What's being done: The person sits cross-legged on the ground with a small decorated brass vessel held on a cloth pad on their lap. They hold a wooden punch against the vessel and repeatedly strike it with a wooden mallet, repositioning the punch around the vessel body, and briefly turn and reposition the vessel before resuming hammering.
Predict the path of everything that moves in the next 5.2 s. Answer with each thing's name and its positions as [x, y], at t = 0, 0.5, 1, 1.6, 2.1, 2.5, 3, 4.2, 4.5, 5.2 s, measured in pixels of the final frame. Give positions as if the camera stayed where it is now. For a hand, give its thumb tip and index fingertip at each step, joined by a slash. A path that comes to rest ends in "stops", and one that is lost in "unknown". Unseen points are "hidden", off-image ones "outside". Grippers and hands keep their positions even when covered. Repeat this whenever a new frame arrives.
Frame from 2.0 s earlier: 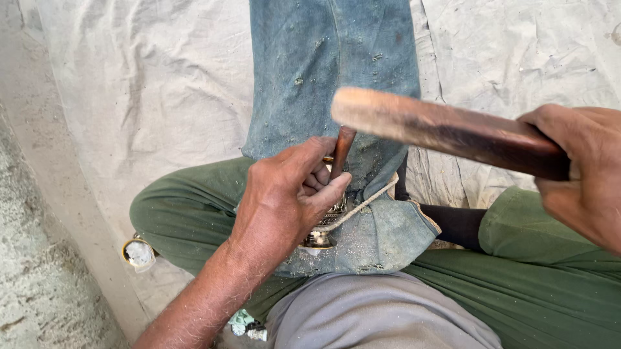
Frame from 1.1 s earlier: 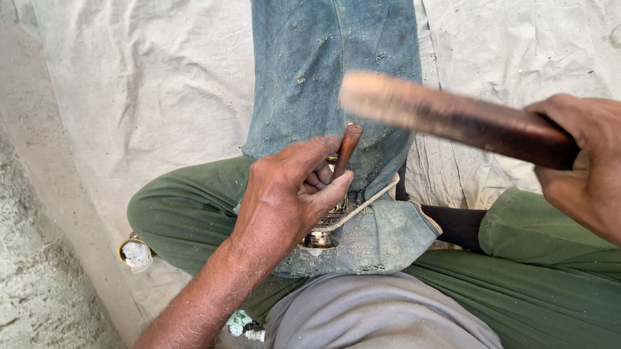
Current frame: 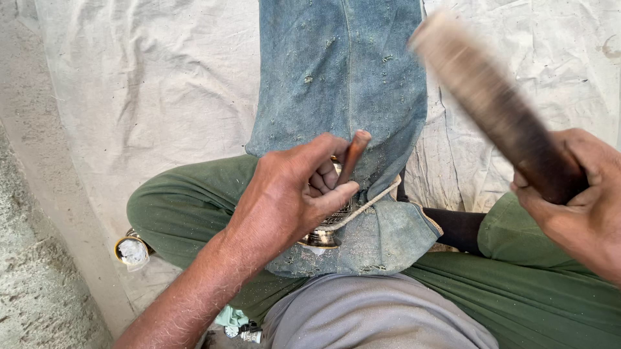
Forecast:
wooden mallet stick: [500, 111] [495, 134] [496, 127] [488, 147] [553, 109] [534, 125] [593, 155] [563, 60] [468, 105] [589, 161]
small wooden punch: [351, 159] [360, 164] [362, 162] [366, 163] [372, 165] [376, 168] [376, 177] [322, 148] [340, 141] [339, 149]
left hand: [356, 191]/[348, 158] [359, 197]/[363, 148] [360, 193]/[364, 147] [362, 193]/[372, 148] [359, 194]/[372, 154] [361, 199]/[375, 154] [370, 198]/[371, 169] [339, 170]/[311, 163] [347, 175]/[334, 147] [347, 181]/[337, 140]
right hand: [519, 182]/[526, 153] [537, 192]/[539, 169] [495, 203]/[511, 182] [534, 183]/[528, 166] [520, 191]/[526, 174] [535, 197]/[547, 181] [522, 211]/[530, 193] [519, 130]/[528, 105] [526, 143]/[510, 110] [522, 152]/[534, 114]

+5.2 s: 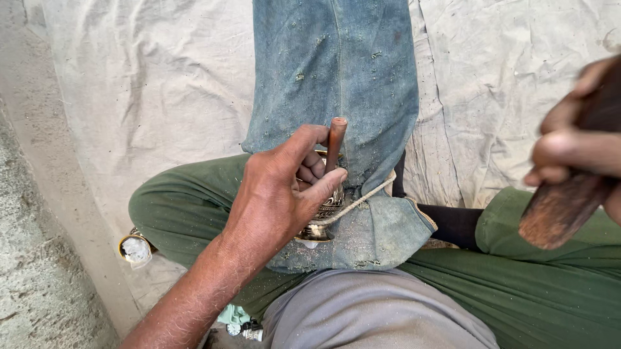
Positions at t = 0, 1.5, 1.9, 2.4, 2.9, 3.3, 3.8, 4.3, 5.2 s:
wooden mallet stick: [587, 155] [450, 179] [415, 178] [417, 182] [461, 175] [432, 182] [434, 171] [436, 174] [428, 149]
small wooden punch: [335, 145] hidden [335, 202] [324, 188] [314, 194] [322, 198] [291, 202] [259, 206] [325, 121]
decorated brass vessel: [326, 202] [317, 188] [317, 185] [320, 188] [317, 190] [321, 188] [308, 202] stops
left hand: [342, 177]/[332, 137] [323, 206]/[305, 176] [351, 217]/[327, 192] [356, 220]/[321, 183] [357, 235]/[320, 186] [361, 238]/[318, 195] [309, 223]/[303, 201] [269, 217]/[257, 189] [342, 154]/[334, 120]
right hand: [520, 148]/[532, 110] [388, 241]/[402, 210] [382, 223]/[387, 189] [380, 230]/[387, 194] [396, 230]/[414, 202] [386, 236]/[399, 207] [394, 220]/[403, 194] [405, 213]/[410, 186] [394, 189]/[403, 163]

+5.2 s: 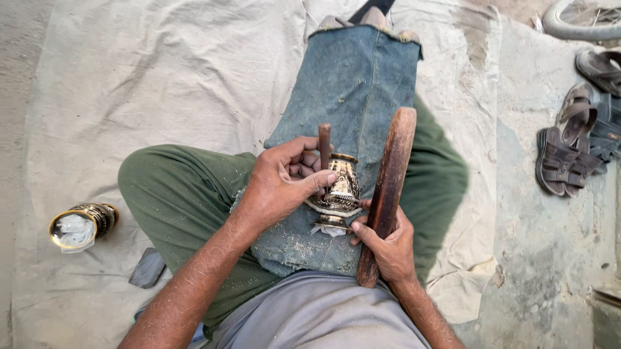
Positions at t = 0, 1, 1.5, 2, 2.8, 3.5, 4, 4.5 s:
wooden mallet stick: [387, 196] [498, 176] [479, 198] [509, 184] [504, 172] [471, 177] [489, 164] [513, 154]
small wooden punch: [324, 149] [366, 172] [383, 193] [381, 185] [383, 181] [375, 181] stops
left hand: [333, 179]/[330, 151] [360, 200]/[368, 159] [368, 216]/[388, 174] [374, 212]/[389, 173] [371, 212]/[390, 171] [365, 210]/[380, 167] [368, 211]/[384, 168] [366, 213]/[381, 173]
right hand: [356, 224]/[365, 204] [442, 223]/[466, 188] [458, 229]/[463, 212] [455, 227]/[465, 216] [472, 213]/[479, 197] [472, 209]/[473, 193] [463, 202]/[469, 181] [469, 206]/[474, 189]

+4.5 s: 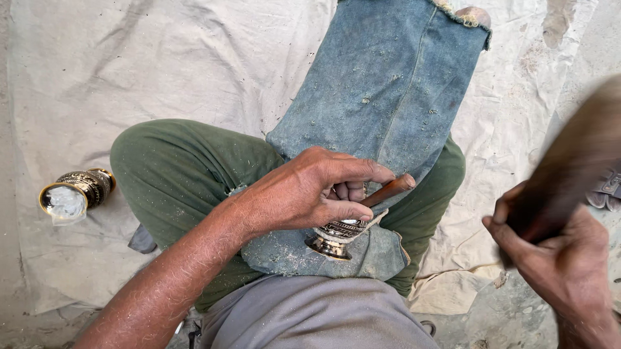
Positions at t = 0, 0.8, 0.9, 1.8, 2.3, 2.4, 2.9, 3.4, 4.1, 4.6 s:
wooden mallet stick: [566, 174] [427, 128] [422, 117] [397, 136] [484, 109] [444, 102] [432, 91] [396, 91] [427, 105] [469, 119]
small wooden punch: [387, 191] [329, 171] [323, 163] [328, 168] [326, 167] [324, 168] [324, 167] [326, 169] [328, 170] [311, 160]
left hand: [371, 223]/[397, 180] [333, 199]/[328, 160] [332, 197]/[323, 161] [331, 198]/[328, 156] [328, 197]/[324, 156] [328, 196]/[324, 157] [328, 196]/[323, 156] [329, 199]/[327, 159] [330, 198]/[331, 158] [323, 188]/[314, 158]
right hand: [492, 222]/[503, 206] [462, 175]/[473, 149] [459, 173]/[461, 145] [450, 174]/[441, 141] [441, 159]/[440, 120] [439, 168]/[427, 131] [426, 148]/[436, 116] [423, 161]/[432, 137] [428, 176]/[427, 155] [434, 171]/[447, 135]

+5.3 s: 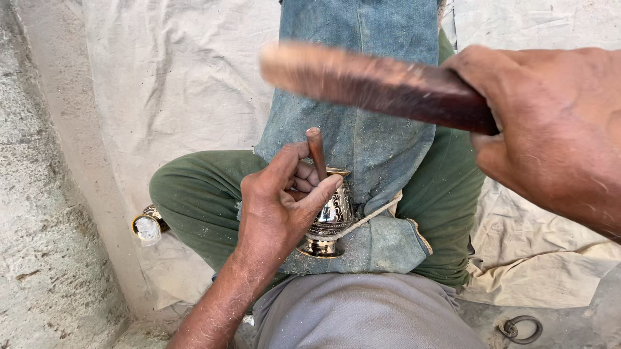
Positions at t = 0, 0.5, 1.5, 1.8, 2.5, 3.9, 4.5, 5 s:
wooden mallet stick: [383, 86] [398, 105] [362, 57] [359, 52] [364, 88] [538, 149] [572, 211] [571, 237]
small wooden punch: [317, 155] [319, 154] [321, 150] [321, 151] [322, 153] [377, 175] [383, 174] [388, 197]
left hand: [336, 179]/[319, 155] [335, 178]/[320, 158] [334, 175]/[322, 150] [334, 175]/[324, 150] [335, 175]/[325, 153] [362, 208]/[388, 161] [363, 208]/[386, 169] [367, 218]/[387, 188]
right hand: [481, 123]/[457, 77] [486, 123]/[464, 100] [453, 114]/[439, 64] [441, 111]/[426, 55] [461, 123]/[441, 87] [460, 221]/[478, 203] [485, 251]/[509, 236] [472, 252]/[492, 242]

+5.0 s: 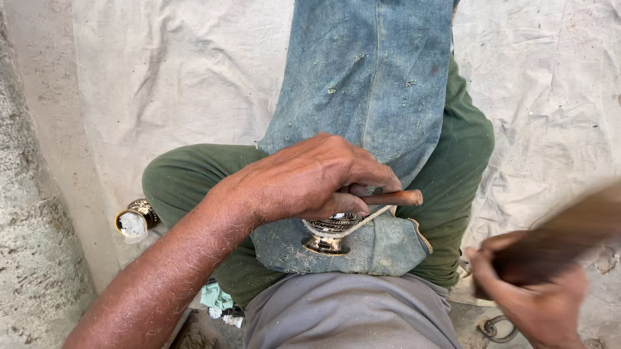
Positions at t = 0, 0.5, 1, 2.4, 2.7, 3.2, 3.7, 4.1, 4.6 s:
wooden mallet stick: [553, 240] [531, 160] [543, 135] [467, 157] [494, 137] [491, 135] [518, 132] [484, 158] [546, 135]
small wooden punch: [390, 198] [353, 169] [370, 180] [366, 172] [367, 172] [369, 170] [373, 175] [375, 176] [359, 168]
left hand: [368, 218]/[390, 189] [354, 204]/[352, 168] [360, 212]/[374, 168] [361, 207]/[370, 160] [363, 208]/[376, 159] [361, 205]/[371, 158] [364, 208]/[376, 160] [364, 206]/[379, 162] [361, 199]/[361, 160]
right hand: [462, 254]/[480, 245] [464, 227]/[479, 209] [492, 206]/[500, 185] [511, 197]/[507, 174] [513, 189]/[516, 157] [499, 191]/[505, 161] [498, 194]/[500, 166] [512, 197]/[520, 180] [510, 190]/[522, 179]

